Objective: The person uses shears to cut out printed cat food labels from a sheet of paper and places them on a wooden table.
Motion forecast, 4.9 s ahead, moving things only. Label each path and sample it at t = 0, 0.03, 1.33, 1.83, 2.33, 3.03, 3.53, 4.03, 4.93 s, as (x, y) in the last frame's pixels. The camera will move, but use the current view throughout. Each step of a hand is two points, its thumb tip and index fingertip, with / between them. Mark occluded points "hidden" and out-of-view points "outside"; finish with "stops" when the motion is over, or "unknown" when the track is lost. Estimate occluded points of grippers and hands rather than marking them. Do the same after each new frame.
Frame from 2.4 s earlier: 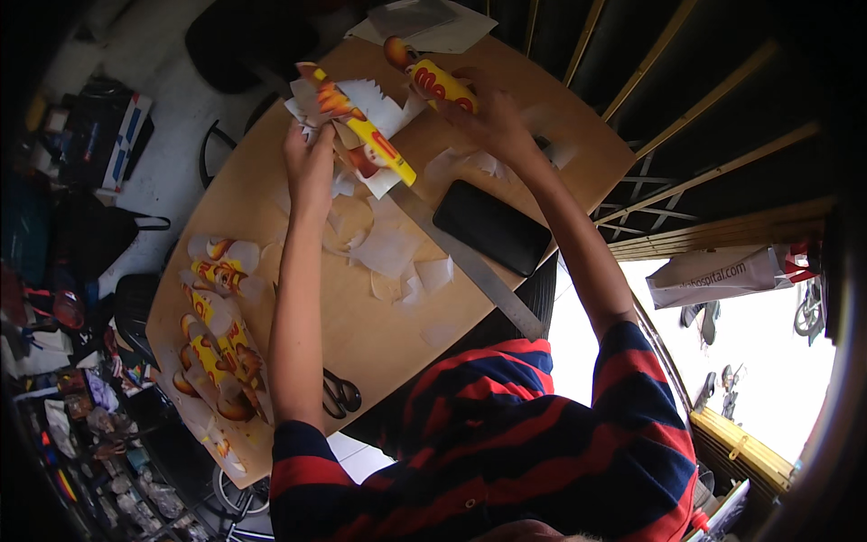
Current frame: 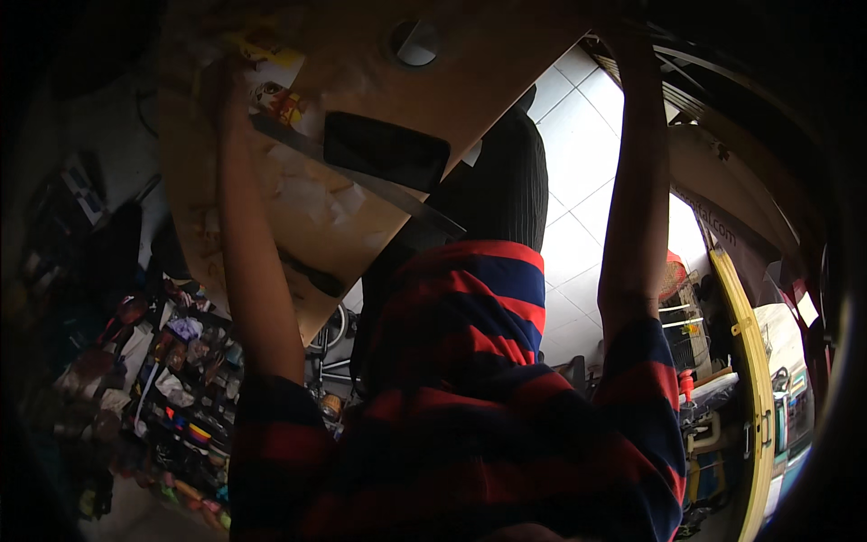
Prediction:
curled yellow Me-O label: (268, 57) (269, 53) (241, 90) (236, 112) (244, 93) (210, 133) stops
curled yellow Me-O label: hidden hidden (256, 40) (256, 40) (256, 40) (256, 40) (256, 40) (256, 40) (248, 15)
left hand: (233, 57)/(230, 55) (234, 52)/(230, 52) (226, 97)/(220, 91) (223, 115)/(216, 108) (228, 105)/(213, 105) (289, 244)/(272, 236) (355, 288)/(331, 278) (358, 277)/(336, 269) (346, 265)/(335, 264)
right hand: outside outside (500, 1)/(520, 5) (507, 15)/(524, 2) (511, 21)/(529, 3) (362, 183)/(342, 169) (335, 259)/(323, 255) (331, 204)/(316, 197) outside

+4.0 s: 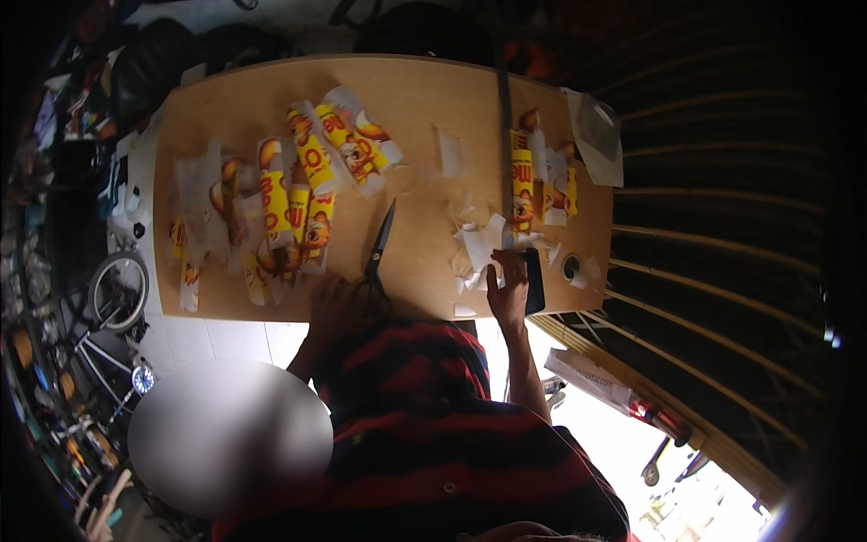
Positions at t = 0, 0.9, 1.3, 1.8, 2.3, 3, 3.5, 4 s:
curled yellow Me-O label: (522, 160) (522, 160) (522, 160) (522, 160) (569, 161) (574, 173) stops
curled yellow Me-O label: (569, 187) (573, 179) (588, 184) stops
curled yellow Me-O label: (523, 210) (523, 210) (523, 210) (523, 210) (523, 210) (531, 168) (532, 176) (532, 176)
left hand: (370, 310)/(364, 287) (350, 290)/(336, 278) (349, 291)/(336, 279) (351, 294)/(340, 279) (353, 294)/(340, 281) (351, 289)/(338, 277) (351, 292)/(343, 278) (353, 288)/(349, 269)
right hand: (492, 266)/(495, 255) (561, 197)/(580, 184) (553, 183)/(580, 173) (535, 165)/(555, 154) (582, 164)/(585, 160) (509, 182)/(541, 165) (519, 252)/(534, 240) (455, 316)/(464, 303)

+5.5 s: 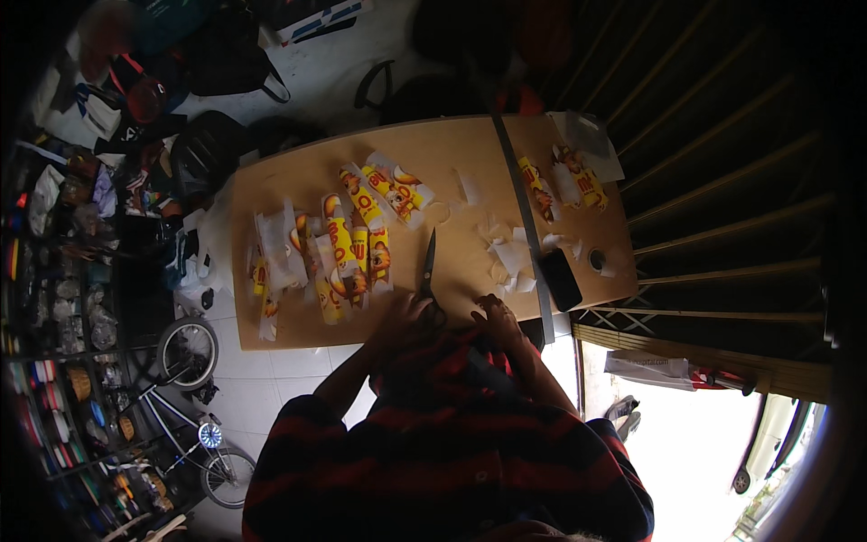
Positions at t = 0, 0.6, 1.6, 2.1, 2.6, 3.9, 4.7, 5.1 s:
black shears: (427, 278) (427, 278) (427, 278) (427, 278) (427, 278) (466, 296) (532, 325) (507, 336)
yellow Me-O cat label: (363, 196) (363, 196) (363, 196) (363, 196) (363, 196) (436, 268) (454, 291) (460, 275)
left hand: (429, 326)/(424, 297) (436, 334)/(434, 307) (420, 309)/(408, 272) unknown
right hand: (471, 315)/(475, 299) (462, 309)/(469, 293) (471, 302)/(473, 292) (473, 298)/(472, 289) (472, 295)/(473, 288) (487, 323)/(492, 311) (513, 371)/(516, 340) (534, 380)/(507, 357)

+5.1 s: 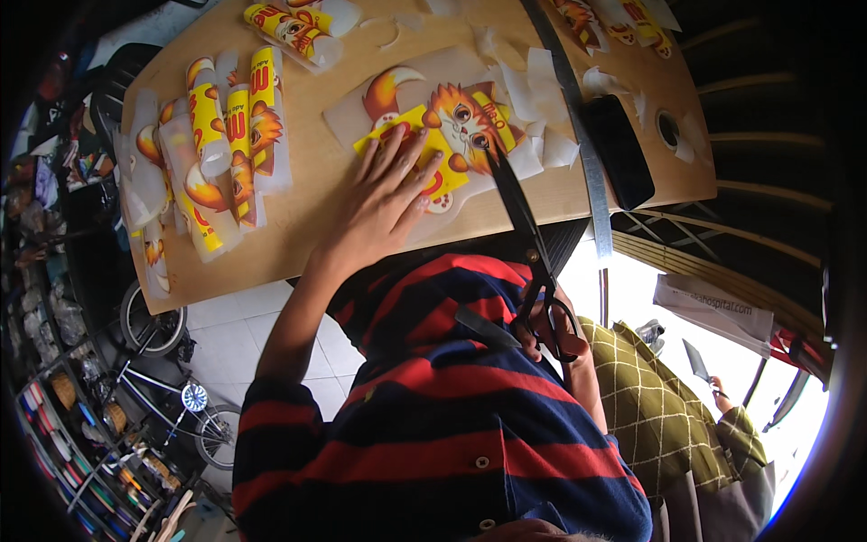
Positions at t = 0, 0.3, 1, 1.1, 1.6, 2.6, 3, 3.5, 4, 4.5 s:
black shears: (534, 257) (522, 266) (486, 260) (486, 259) (488, 265) (512, 303) (538, 278) (571, 285) (554, 267) (528, 284)
yellow Me-O cat label: (431, 138) (446, 128) (458, 126) (457, 125) (459, 126) (455, 115) (432, 117) (435, 170) (405, 153) (404, 135)
left hand: (424, 198)/(442, 152) (417, 152)/(443, 124) (424, 159)/(434, 119) (424, 159)/(433, 119) (421, 166)/(433, 120) (419, 155)/(425, 116) (403, 162)/(422, 131) (428, 228)/(440, 171) (454, 189)/(454, 129) (467, 209)/(481, 136)
right hand: (582, 349)/(528, 291) (549, 370)/(508, 306) (550, 361)/(511, 312) (538, 353)/(510, 311) (544, 343)/(508, 323) (571, 370)/(532, 353) (579, 354)/(535, 332) (593, 353)/(550, 337) (581, 345)/(537, 323) (540, 366)/(522, 338)

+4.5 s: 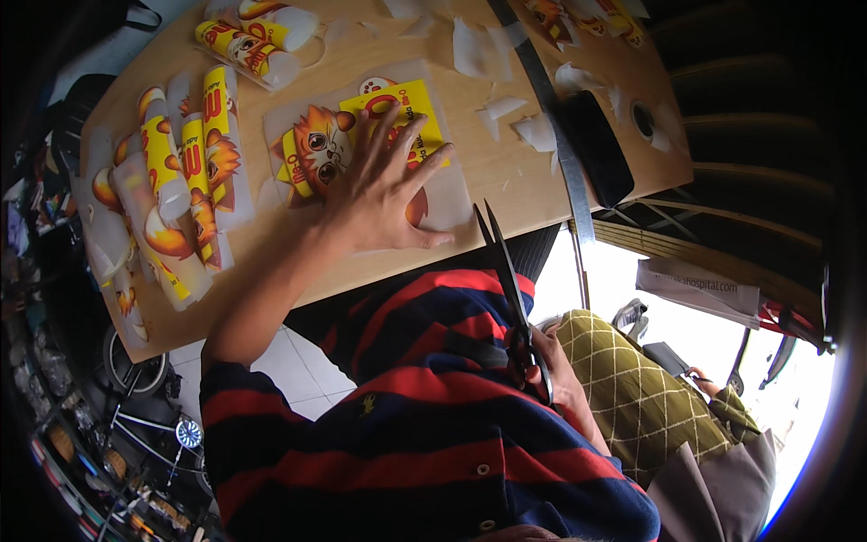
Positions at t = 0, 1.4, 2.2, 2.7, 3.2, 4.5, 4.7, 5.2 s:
black shears: (512, 298) (493, 280) (497, 276) (498, 274) (506, 275) (503, 242) (503, 237) (501, 225)
left hand: (440, 225)/(449, 148) (456, 232)/(445, 139) (447, 233)/(449, 210) (448, 231)/(454, 221) (456, 236)/(451, 228) (455, 249)/(448, 243) (456, 251)/(448, 246) (456, 253)/(463, 237)
right hand: (534, 377)/(510, 346) (482, 360)/(492, 339) (487, 353)/(493, 335) (489, 357)/(498, 331) (485, 351)/(502, 324) (487, 316)/(504, 296) (480, 310)/(504, 293) (485, 293)/(502, 273)

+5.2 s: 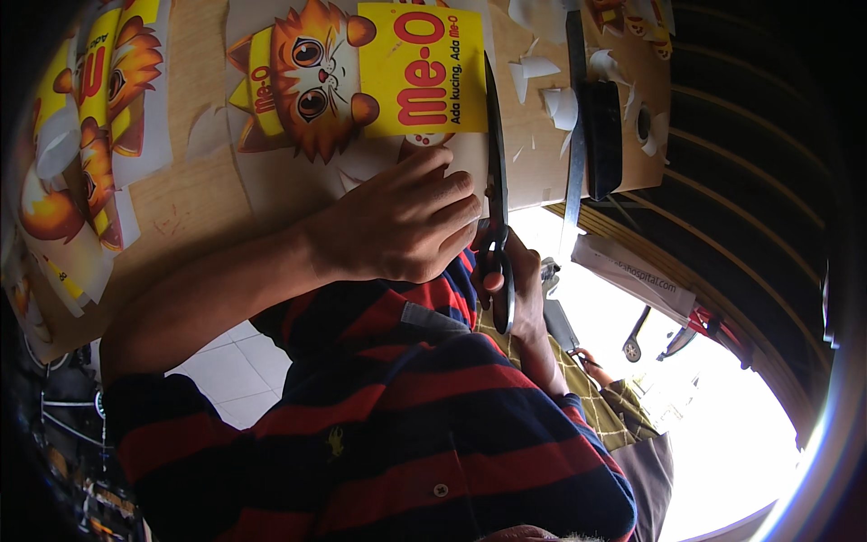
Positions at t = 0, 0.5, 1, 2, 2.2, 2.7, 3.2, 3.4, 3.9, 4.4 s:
black shears: (497, 196) (498, 191) (499, 182) (505, 161) (508, 159) (509, 151) (537, 97) (579, 53) (556, 188) (498, 248)
yellow Me-O cat label: (360, 89) (363, 88) (366, 84) (368, 86) (371, 85) (372, 83) (390, 88) (388, 88) (357, 59) (358, 25)
left hand: (447, 224)/(463, 209) (447, 224)/(464, 210) (452, 225)/(461, 210) (461, 229)/(459, 222) (461, 229)/(463, 221) (455, 227)/(460, 217) (460, 240)/(466, 232) (457, 245)/(459, 223) (421, 146)/(448, 77) (399, 109)/(438, 47)
right hand: (485, 281)/(476, 244) (482, 267)/(472, 225) (482, 255)/(474, 223) (492, 225)/(484, 217) (496, 221)/(487, 218) (507, 211)/(495, 200) (547, 138)/(515, 153) (595, 103)/(550, 117) (579, 275)/(522, 236) (517, 336)/(480, 291)

